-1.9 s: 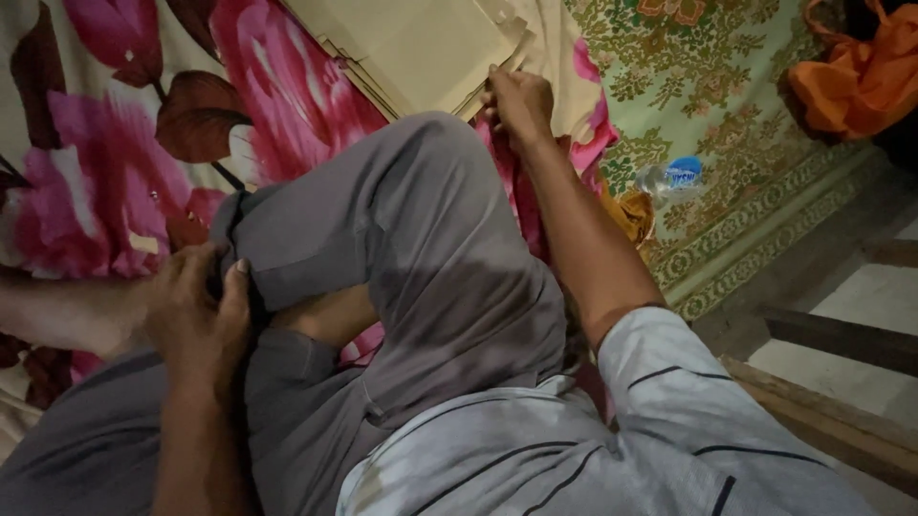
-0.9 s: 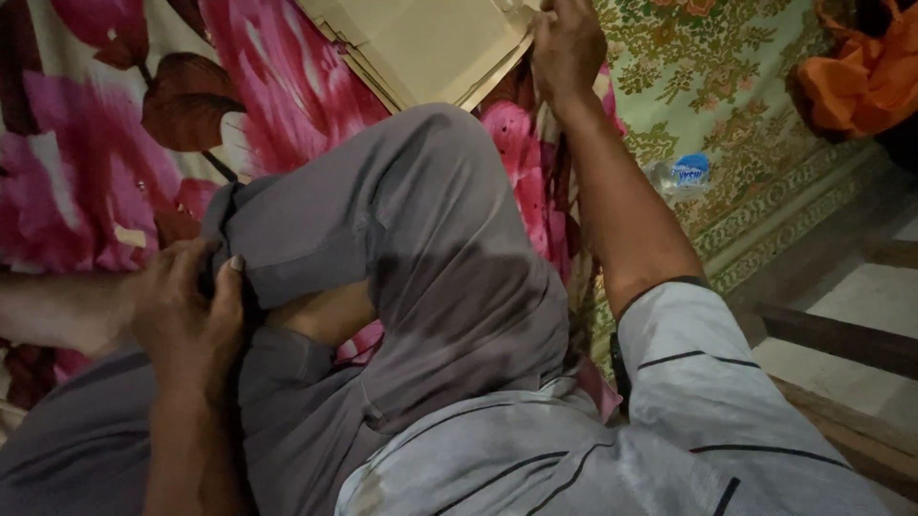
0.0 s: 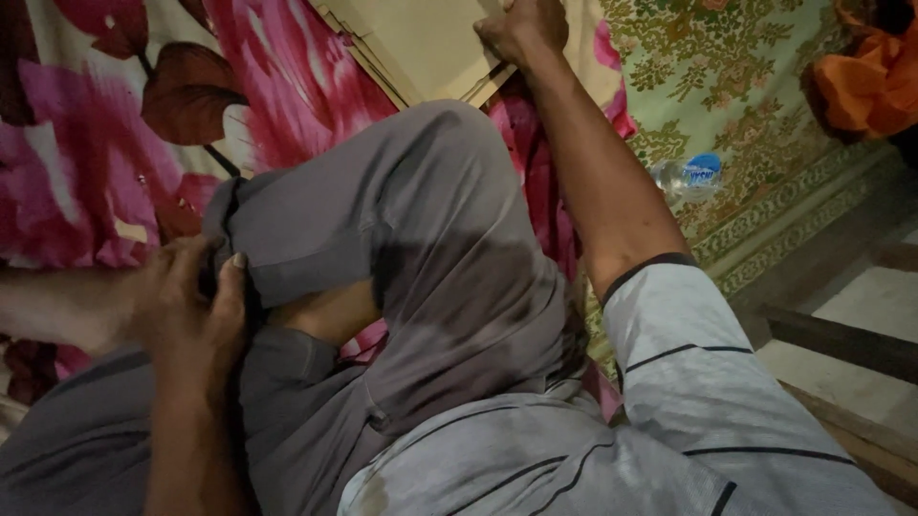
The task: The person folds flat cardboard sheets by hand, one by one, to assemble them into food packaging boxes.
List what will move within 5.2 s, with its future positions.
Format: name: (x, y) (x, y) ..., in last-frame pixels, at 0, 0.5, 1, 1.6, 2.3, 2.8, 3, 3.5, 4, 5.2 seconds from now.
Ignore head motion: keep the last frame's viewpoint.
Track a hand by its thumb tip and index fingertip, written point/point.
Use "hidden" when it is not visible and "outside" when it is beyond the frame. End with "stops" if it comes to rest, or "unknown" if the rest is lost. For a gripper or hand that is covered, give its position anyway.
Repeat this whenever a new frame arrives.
tan cardboard box blank: (427, 37) hidden hidden (378, 367) (398, 386) (405, 396) (395, 414) (351, 407) (340, 373) (356, 433)
left hand: (231, 264)/(211, 241) (235, 269)/(216, 246) (182, 271)/(196, 258) (180, 289)/(178, 266) (293, 341)/(287, 309) (318, 353)/(327, 337) (310, 341)/(315, 322) (264, 341)/(273, 313) (257, 314)/(281, 308) (337, 380)/(301, 354)

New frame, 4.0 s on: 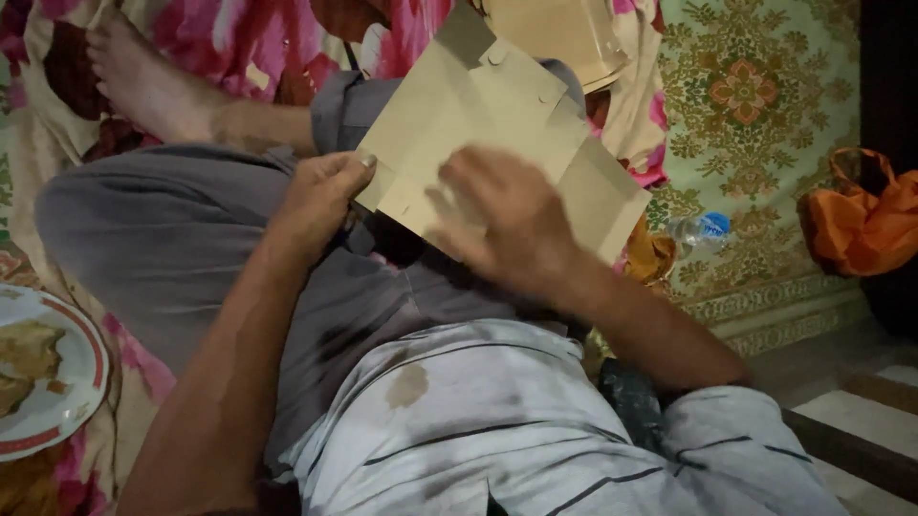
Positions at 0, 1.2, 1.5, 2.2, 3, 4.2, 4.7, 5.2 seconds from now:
tan cardboard box blank: (488, 148) (492, 168) (489, 181) (483, 197) (477, 223) (464, 157) (434, 137) (436, 158)
left hand: (366, 166)/(379, 176) (426, 219)/(416, 178) (447, 263)/(436, 237) (425, 255)/(429, 247) (364, 148)/(362, 118) (339, 154)/(342, 152) (330, 172)/(338, 171) (362, 205)/(369, 216)
right hand: (437, 207)/(447, 160) (461, 243)/(453, 229) (460, 255)/(456, 248) (475, 122)/(473, 85) (461, 149)/(449, 149) (484, 206)/(492, 178) (473, 269)/(484, 237) (467, 241)/(478, 228)

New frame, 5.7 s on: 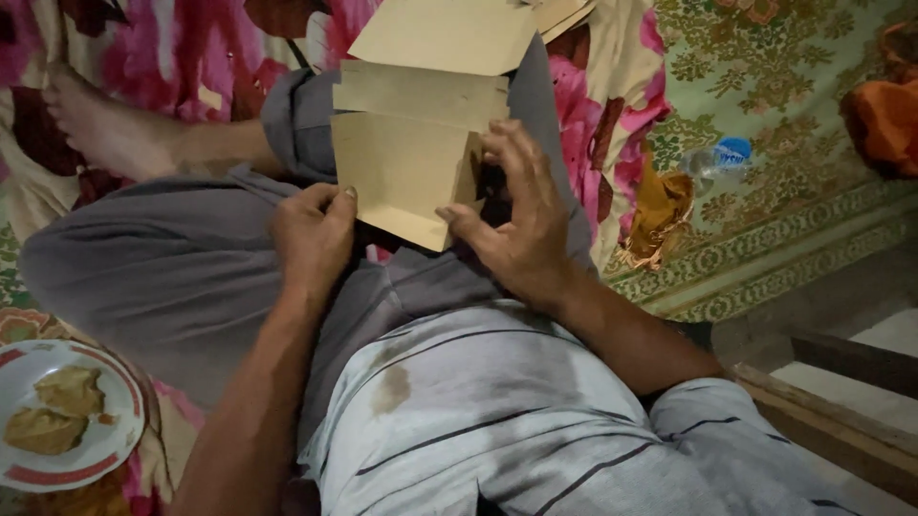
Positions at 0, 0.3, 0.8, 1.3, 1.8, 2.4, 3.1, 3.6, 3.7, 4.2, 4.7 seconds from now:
tan cardboard box blank: (419, 122) (424, 121) (424, 126) (427, 136) (408, 138) (390, 140) (381, 133) (360, 144) (358, 154) (365, 158) (345, 165)
left hand: (342, 193)/(352, 199) (340, 192)/(348, 200) (337, 189)/(345, 199) (336, 189)/(339, 202) (427, 245)/(424, 234) (395, 228)/(406, 229) (419, 249)/(414, 230) (372, 270)/(375, 246) (368, 285)/(371, 265) (334, 269)/(333, 257) (323, 260)/(314, 249)
right hand: (438, 203)/(485, 132) (481, 176)/(519, 124) (496, 158)/(489, 115) (472, 189)/(452, 171) (456, 174)/(432, 159) (445, 281)/(438, 230) (436, 224)/(436, 220) (411, 191)/(373, 162) (392, 200)/(352, 171) (394, 200)/(388, 197) (394, 239)/(372, 226)

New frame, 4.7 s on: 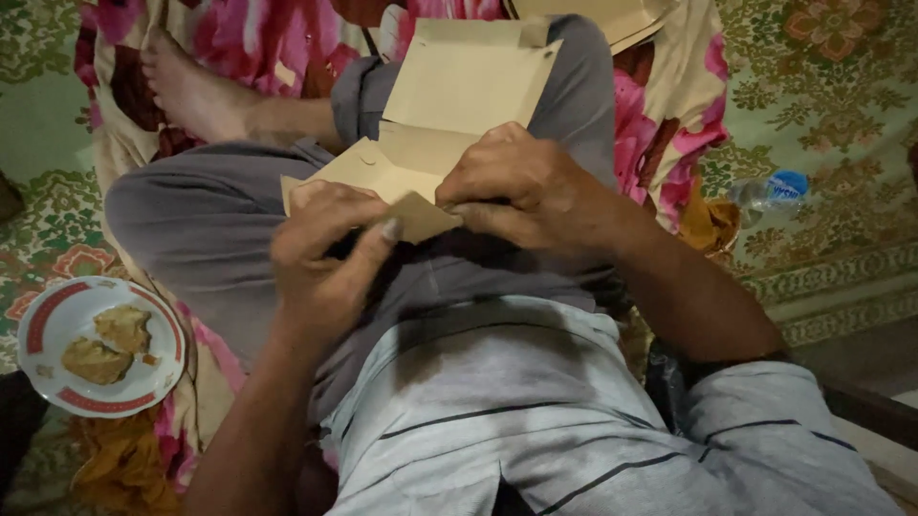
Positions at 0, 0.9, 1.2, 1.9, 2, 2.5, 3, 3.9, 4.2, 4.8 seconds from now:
tan cardboard box blank: (430, 143) (427, 140) (433, 149) (411, 147) (403, 162) (388, 182) (407, 182) (393, 170) (367, 123) (469, 148)
left hand: (395, 231)/(389, 218) (416, 239)/(423, 231) (415, 218)/(424, 216) (324, 211)/(311, 188) (326, 211)/(320, 191) (324, 204)/(331, 196) (348, 210)/(356, 229) (380, 275)/(350, 227) (409, 240)/(396, 231) (481, 246)/(479, 262)
right hand: (463, 221)/(446, 204) (446, 222)/(428, 194) (439, 227)/(435, 215) (452, 147)/(439, 157) (439, 156)/(426, 167) (403, 180)/(386, 187) (389, 209)/(365, 209) (407, 253)/(418, 243) (426, 215)/(426, 208) (517, 239)/(513, 248)

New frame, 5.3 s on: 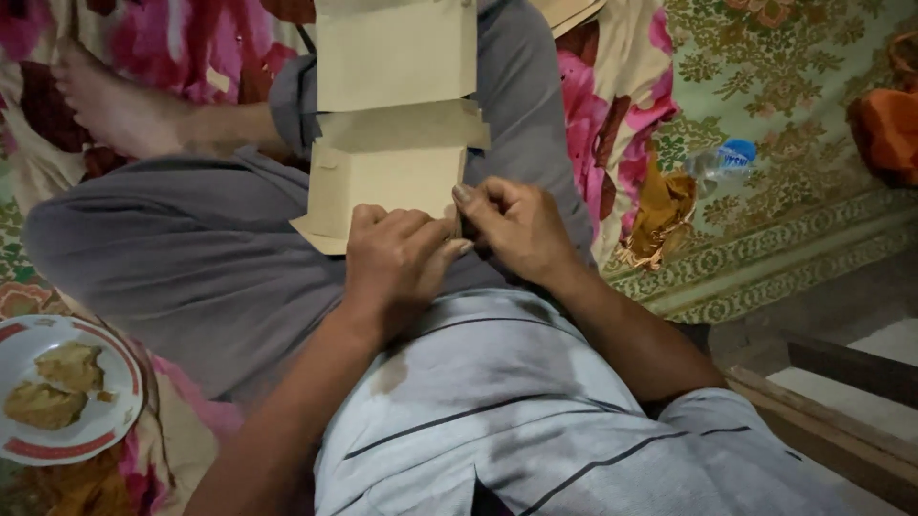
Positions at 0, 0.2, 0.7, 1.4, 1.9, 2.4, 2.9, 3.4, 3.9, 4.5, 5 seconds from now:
left hand: (471, 243)/(455, 231) (457, 245)/(451, 234) (439, 240)/(441, 232) (437, 248)/(439, 237) (424, 232)/(431, 231) (413, 222)/(428, 220) (411, 220)/(427, 222) (422, 227)/(426, 231) (413, 230)/(418, 229) (418, 233)/(428, 225) (409, 235)/(427, 224)
right hand: (462, 199)/(469, 223) (464, 198)/(472, 224) (473, 215)/(477, 233) (482, 218)/(475, 222) (480, 215)/(472, 217) (453, 213)/(449, 214) (455, 217)/(456, 225) (453, 218)/(457, 228) (447, 222)/(453, 231) stops

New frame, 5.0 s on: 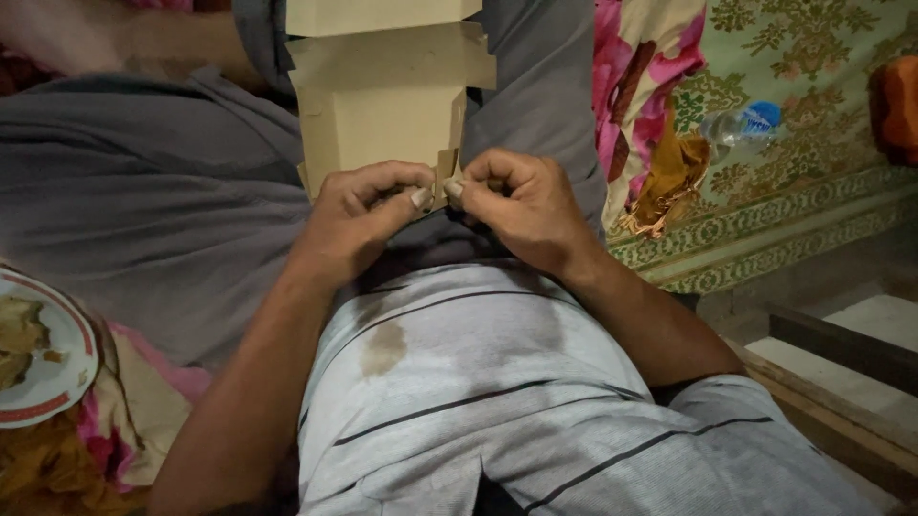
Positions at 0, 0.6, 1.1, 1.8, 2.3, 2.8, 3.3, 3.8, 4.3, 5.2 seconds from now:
tan cardboard box blank: (387, 79) (391, 85) (394, 89) (394, 95) (398, 95) (399, 96) (405, 89) (397, 84) (404, 82) (368, 73)
left hand: (416, 200)/(436, 188) (430, 216)/(441, 202) (437, 214)/(438, 217) (426, 202)/(429, 204) (421, 211)/(436, 198) (430, 198)/(431, 197) (433, 212)/(436, 195) (456, 215)/(445, 192) (421, 200)/(442, 182) (347, 190)/(356, 178)
right hand: (465, 189)/(462, 200) (473, 211)/(469, 219) (471, 213)/(475, 223) (477, 195)/(469, 201) (452, 195)/(427, 168) (462, 199)/(452, 198) (468, 194)/(455, 184) (565, 106)/(564, 78) (464, 178)/(496, 192) (567, 77)/(569, 58)

